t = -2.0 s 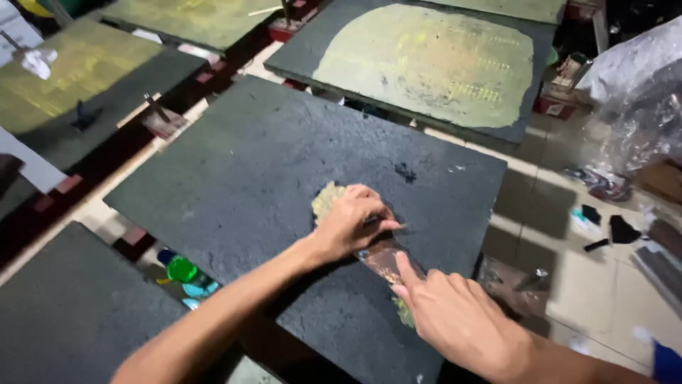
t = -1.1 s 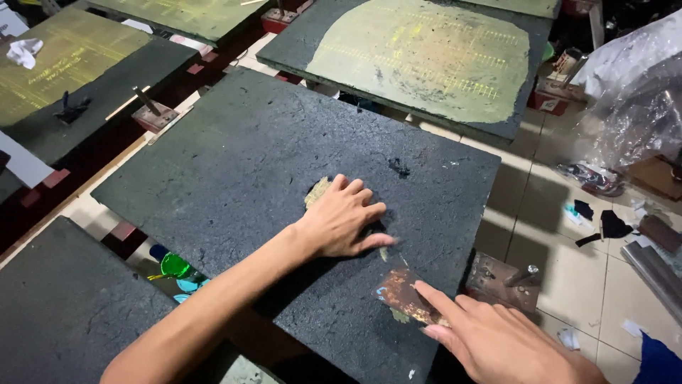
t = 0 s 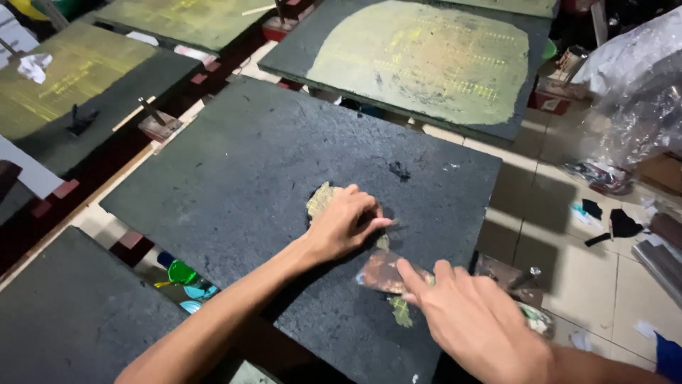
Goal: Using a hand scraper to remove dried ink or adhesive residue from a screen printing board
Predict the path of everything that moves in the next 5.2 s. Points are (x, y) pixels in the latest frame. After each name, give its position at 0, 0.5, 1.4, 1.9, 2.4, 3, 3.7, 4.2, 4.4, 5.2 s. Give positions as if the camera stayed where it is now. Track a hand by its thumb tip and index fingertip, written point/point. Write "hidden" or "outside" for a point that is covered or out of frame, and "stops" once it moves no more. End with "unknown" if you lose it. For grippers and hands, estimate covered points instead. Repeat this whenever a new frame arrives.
rusty hand scraper with white handle: (396, 275) (393, 261) (456, 202) (475, 207) (463, 212) (492, 221) hidden hidden hidden hidden
small clump of black residue: (399, 171) (399, 171) (399, 171) (401, 168) (404, 166) (411, 163) (398, 162) (388, 161) (387, 159) hidden
left hand: (392, 226)/(370, 225) (361, 177)/(366, 184) (392, 156)/(398, 143) (417, 181)/(404, 176) (397, 166)/(406, 169) (412, 172)/(412, 144) (405, 177)/(392, 180) (398, 169)/(386, 159) (388, 167)/(392, 146) (394, 161)/(388, 154)
right hand: (412, 297)/(404, 259) (410, 282)/(398, 247) (475, 221)/(452, 218) (493, 230)/(480, 210) (484, 238)/(467, 214) (512, 244)/(492, 214) (500, 244)/(483, 217) (494, 244)/(477, 215) (493, 245)/(476, 216) (491, 249)/(472, 224)

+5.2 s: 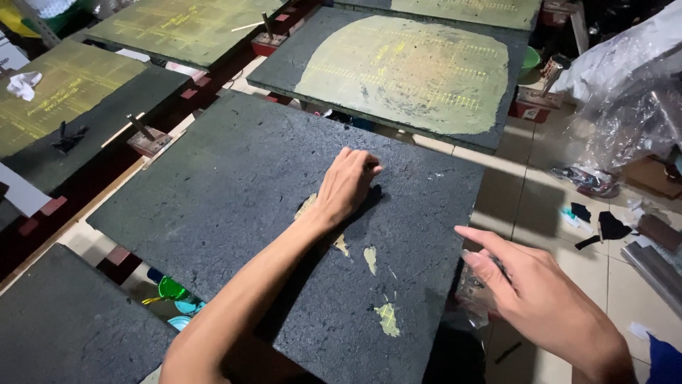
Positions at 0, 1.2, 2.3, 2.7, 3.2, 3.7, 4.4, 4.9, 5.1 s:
rusty hand scraper with white handle: hidden hidden hidden (446, 240) (415, 295) (401, 286) (383, 277) (390, 278) (390, 279)
left hand: (380, 170)/(374, 164) (376, 165)/(377, 153) (369, 182)/(379, 162) (365, 150)/(362, 149) (384, 251)/(371, 244) (381, 245)/(364, 239) (343, 197)/(348, 209) (337, 206)/(333, 188) (337, 206)/(334, 190)
right hand: (473, 255)/(455, 231) (469, 255)/(456, 228) (476, 258)/(461, 232) (467, 270)/(456, 228) (434, 317)/(427, 285) (413, 307)/(413, 284) (393, 297)/(400, 266) (402, 302)/(405, 272) (398, 295)/(404, 274)

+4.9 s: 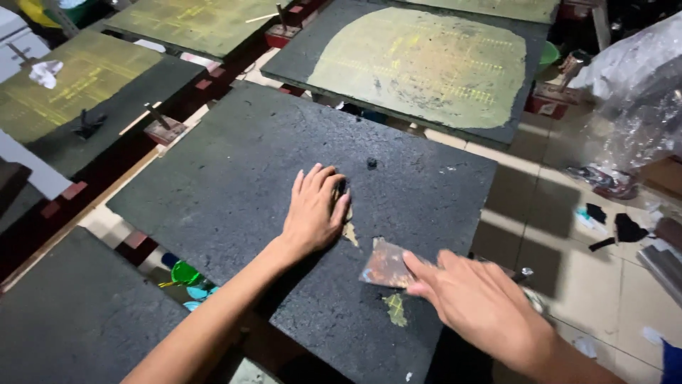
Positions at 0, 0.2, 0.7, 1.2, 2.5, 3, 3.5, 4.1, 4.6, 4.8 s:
rusty hand scraper with white handle: (399, 269) (398, 270) (391, 268) (393, 264) (366, 263) (413, 239) (410, 208) (379, 163) (391, 163) (399, 169)
left hand: (347, 197)/(343, 180) (347, 197)/(344, 181) (347, 197)/(344, 180) (347, 197)/(346, 180) (349, 198)/(348, 181) (362, 214)/(369, 203) (352, 205)/(341, 177) (322, 179)/(330, 171) (343, 195)/(349, 182) (339, 193)/(348, 180)
right hand: (410, 293)/(414, 263) (406, 285)/(412, 266) (405, 283)/(409, 268) (409, 284)/(399, 247) (384, 285)/(369, 249) (422, 249)/(405, 211) (410, 210)/(418, 193) (352, 180)/(381, 148) (369, 186)/(373, 138) (374, 188)/(381, 148)

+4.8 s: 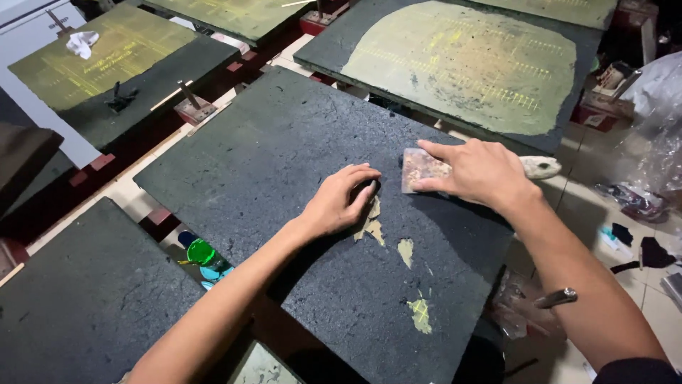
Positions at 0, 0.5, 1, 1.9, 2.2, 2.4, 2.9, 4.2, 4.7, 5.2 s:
rusty hand scraper with white handle: (437, 171) (434, 178) (430, 181) (444, 173) (441, 176) (433, 180) (449, 169) (444, 174) (426, 190) (453, 150)
left hand: (369, 190)/(380, 177) (372, 191)/(378, 174) (375, 194)/(381, 178) (374, 207)/(392, 207) (371, 205)/(390, 208) (372, 206)/(389, 208) (376, 213)/(400, 197) (377, 214)/(401, 203) (377, 216)/(392, 210) (395, 219)/(406, 203)
right hand: (410, 188)/(419, 146) (410, 200)/(416, 161) (409, 203)/(413, 162) (418, 191)/(426, 153) (415, 194)/(423, 156) (412, 201)/(410, 163) (425, 184)/(432, 144) (420, 187)/(426, 152) (408, 212)/(409, 173) (461, 166)/(462, 153)

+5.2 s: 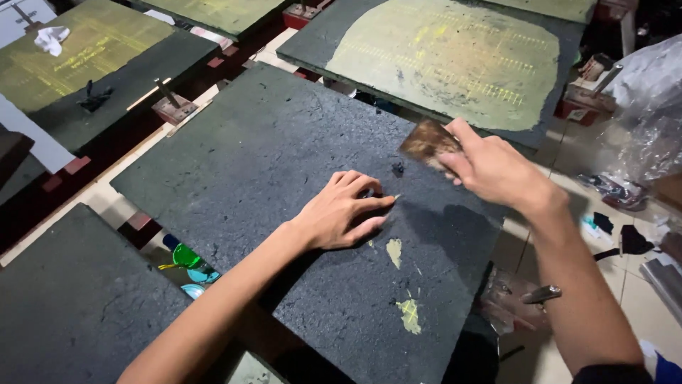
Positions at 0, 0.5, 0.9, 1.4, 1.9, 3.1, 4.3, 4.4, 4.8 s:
rusty hand scraper with white handle: (439, 148) (421, 216) (421, 212) (423, 218) (416, 214) (414, 216) (414, 216) (417, 216) (405, 217)
left hand: (382, 220)/(393, 203) (366, 206)/(356, 217) (360, 187)/(348, 203) (359, 188)/(359, 178) (361, 190)/(360, 182) (363, 192)/(366, 175) stops
right hand: (447, 165)/(448, 152) (445, 222)/(413, 210) (448, 215)/(411, 202) (445, 219)/(412, 209) (438, 212)/(407, 203) (401, 227)/(397, 199) (409, 220)/(406, 208) (408, 223)/(406, 208) (396, 232)/(391, 203)

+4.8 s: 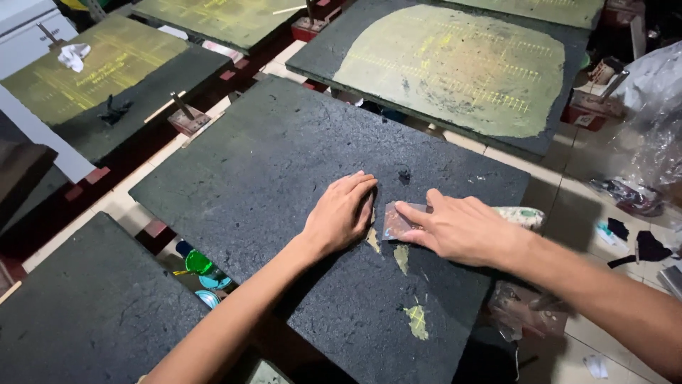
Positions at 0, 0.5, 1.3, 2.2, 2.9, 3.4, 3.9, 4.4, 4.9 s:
rusty hand scraper with white handle: (410, 222) (411, 195) (408, 223) (421, 209) (411, 217) (421, 196) (407, 214) (406, 206) (423, 176)
right hand: (402, 237)/(397, 208) (414, 195)/(410, 199) (403, 234)/(409, 214) (418, 214)/(427, 202) (405, 230)/(413, 208) (419, 194)/(423, 205) (404, 222)/(411, 207) (404, 214)/(409, 193) (423, 188)/(422, 181)

